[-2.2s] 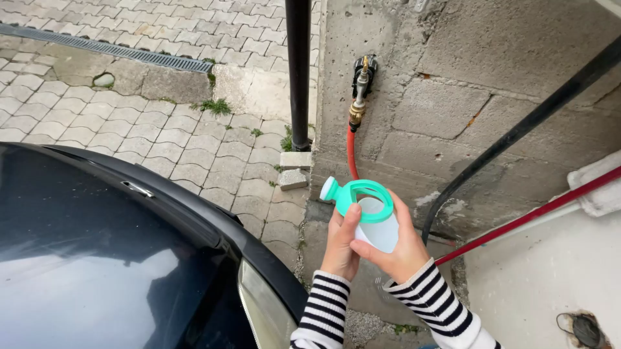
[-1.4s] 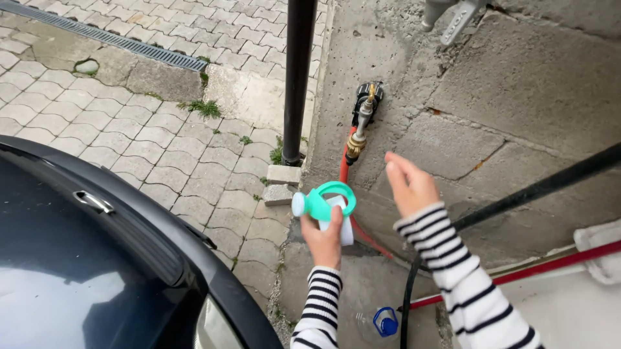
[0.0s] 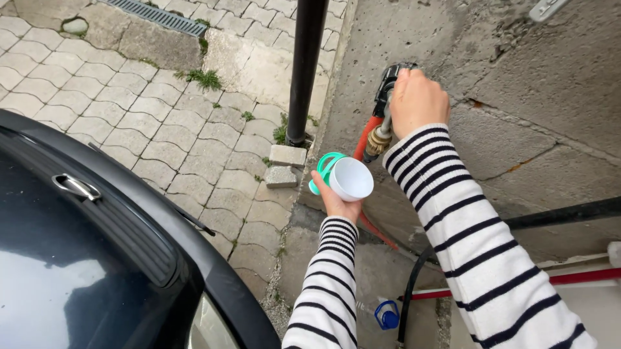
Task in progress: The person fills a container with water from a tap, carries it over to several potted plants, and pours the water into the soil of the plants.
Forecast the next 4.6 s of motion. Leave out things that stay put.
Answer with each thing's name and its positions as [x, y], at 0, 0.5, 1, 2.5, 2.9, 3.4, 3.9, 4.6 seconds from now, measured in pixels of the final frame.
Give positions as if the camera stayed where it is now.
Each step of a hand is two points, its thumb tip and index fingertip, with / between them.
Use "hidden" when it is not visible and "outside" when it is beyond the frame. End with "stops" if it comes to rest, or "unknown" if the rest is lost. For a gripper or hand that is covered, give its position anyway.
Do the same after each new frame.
white watering can cup: [351, 179] [359, 175] [360, 171] [363, 166] stops
green watering can lid with spout: [327, 170] [335, 168] [336, 162] [342, 154] stops
left hand: [312, 169]/[342, 167] [321, 166]/[351, 164] [323, 160]/[352, 160] [329, 155]/[356, 154] stops
right hand: [405, 71]/[410, 89] [405, 70]/[407, 93] [404, 72]/[393, 86] [390, 74]/[395, 86] [389, 76]/[399, 92] [387, 79]/[397, 97] [398, 78]/[388, 73] [397, 79]/[390, 83]

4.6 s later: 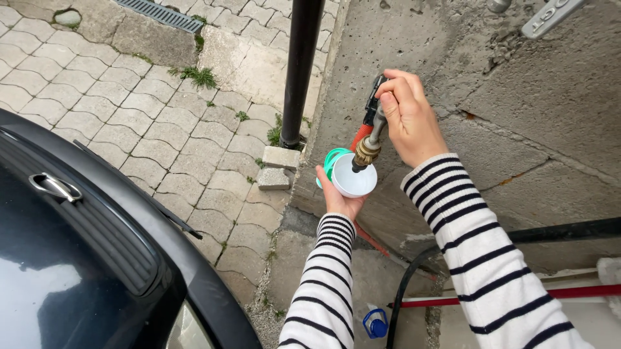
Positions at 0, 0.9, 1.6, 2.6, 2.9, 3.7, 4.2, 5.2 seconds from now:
white watering can cup: [354, 176] [352, 180] [354, 180] [353, 181] [354, 180] [351, 181] [351, 181] [379, 245]
green watering can lid with spout: [332, 163] [332, 166] [333, 165] [334, 165] [335, 164] [331, 164] [332, 163] [361, 219]
left hand: [317, 163]/[347, 163] [315, 170]/[345, 167] [317, 169]/[346, 168] [319, 169]/[348, 168] [319, 168]/[348, 166] [317, 169]/[346, 167] [315, 168]/[345, 167] [342, 216]/[377, 221]
right hand: [387, 91]/[380, 94] [388, 95]/[375, 89] [388, 90]/[393, 112] [388, 91]/[381, 102] [378, 95]/[384, 101] [393, 97]/[378, 82] [380, 92]/[378, 84] [357, 206]/[368, 218]

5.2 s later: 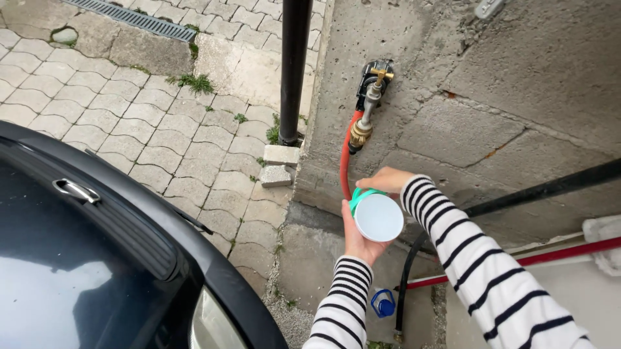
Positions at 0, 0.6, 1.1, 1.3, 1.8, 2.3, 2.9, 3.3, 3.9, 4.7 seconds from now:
white watering can cup: [378, 218] [378, 221] [371, 225] [373, 224] [375, 228] [377, 230] [369, 220] [363, 212] [367, 214] [474, 331]
green watering can lid with spout: [361, 197] [383, 208] [373, 225] [372, 225] [373, 230] [373, 233] [369, 206] [365, 205] [368, 214] [478, 314]
left hand: [343, 195]/[376, 197] [339, 199]/[377, 198] [336, 198]/[372, 195] [349, 193]/[378, 192] [356, 199]/[380, 203] [362, 200]/[383, 205] [358, 189]/[381, 189] [347, 180]/[372, 177] [346, 190]/[366, 183] [421, 319]/[432, 292]
right hand: [356, 185]/[368, 196] [403, 208]/[403, 205] [387, 231]/[380, 202] [383, 218]/[376, 197] [384, 220]/[368, 206] [379, 224]/[363, 210] [358, 213]/[364, 193] [352, 221]/[370, 178] [364, 213]/[382, 207] [482, 302]/[487, 302]

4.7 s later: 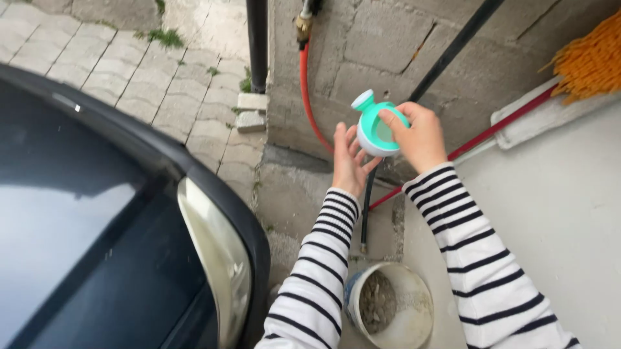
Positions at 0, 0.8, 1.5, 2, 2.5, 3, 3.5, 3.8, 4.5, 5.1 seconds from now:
white watering can cup: [378, 138] [410, 294] outside outside outside outside outside outside outside outside
green watering can lid with spout: [380, 124] [409, 282] outside outside outside outside outside outside outside outside
left hand: [340, 124]/[356, 127] [425, 301]/[378, 260] outside outside outside outside outside outside outside outside
right hand: [381, 111]/[387, 117] [416, 277]/[416, 280] outside outside outside outside outside outside outside outside

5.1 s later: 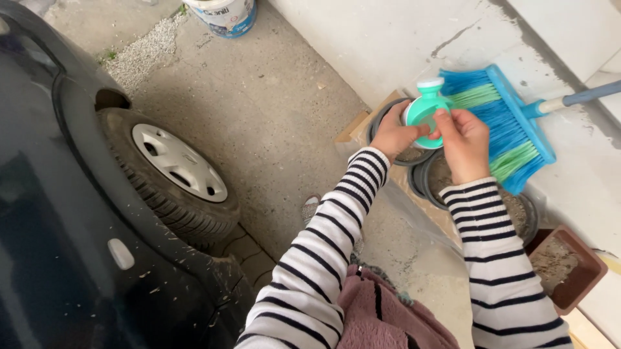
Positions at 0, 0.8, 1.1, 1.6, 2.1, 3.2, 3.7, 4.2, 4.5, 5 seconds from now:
white watering can cup: [426, 125] [454, 172] [445, 189] [423, 191] [418, 180] [439, 164] [439, 168] [426, 183] [417, 175] [412, 155]
green watering can lid with spout: [430, 116] [456, 165] [446, 183] [425, 186] [421, 174] [441, 152] [441, 156] [427, 172] [418, 164] [413, 142]
left hand: [436, 128]/[413, 103] [451, 170]/[438, 147] [440, 188]/[431, 170] [421, 189]/[416, 174] [414, 179]/[410, 163] [445, 162]/[428, 148] [443, 167]/[428, 154] [424, 174]/[417, 167] [412, 168]/[406, 160] [407, 146]/[401, 137]
right hand: [439, 110]/[436, 115] [466, 168]/[463, 168] [455, 187]/[452, 185] [427, 189]/[426, 187] [425, 178]/[424, 176] [449, 149]/[451, 145] [447, 153]/[449, 149] [433, 169]/[436, 165] [423, 161]/[426, 157] [415, 138]/[418, 135]

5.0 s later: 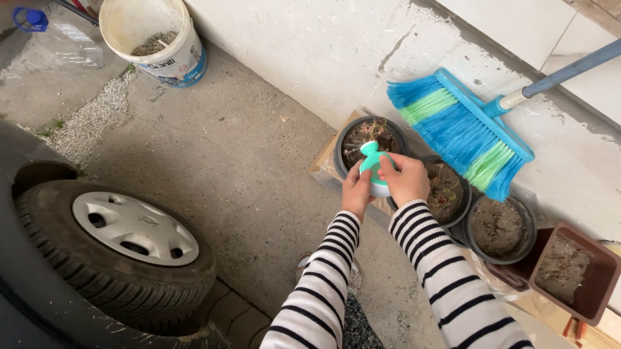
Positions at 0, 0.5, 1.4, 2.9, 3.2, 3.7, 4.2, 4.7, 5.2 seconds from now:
white watering can cup: [378, 179] [392, 177] [424, 183] [394, 175] [392, 161] [392, 176] [403, 200] [409, 211] [389, 183]
green watering can lid with spout: [376, 165] [392, 168] [422, 167] [391, 158] [388, 144] [388, 160] [397, 184] [403, 195] [384, 168]
left hand: [372, 170]/[364, 161] [385, 171]/[376, 156] [428, 178]/[407, 166] [388, 167]/[377, 159] [385, 151]/[374, 147] [382, 168]/[376, 162] [393, 194]/[386, 186] [400, 208]/[391, 198] [381, 178]/[373, 170]
right hand: [377, 160]/[380, 156] [399, 165]/[401, 157] [431, 160]/[432, 155] [398, 154]/[397, 147] [393, 138]/[394, 134] [393, 156]/[394, 152] [402, 180]/[404, 174] [407, 191]/[408, 184] [389, 163]/[390, 158]

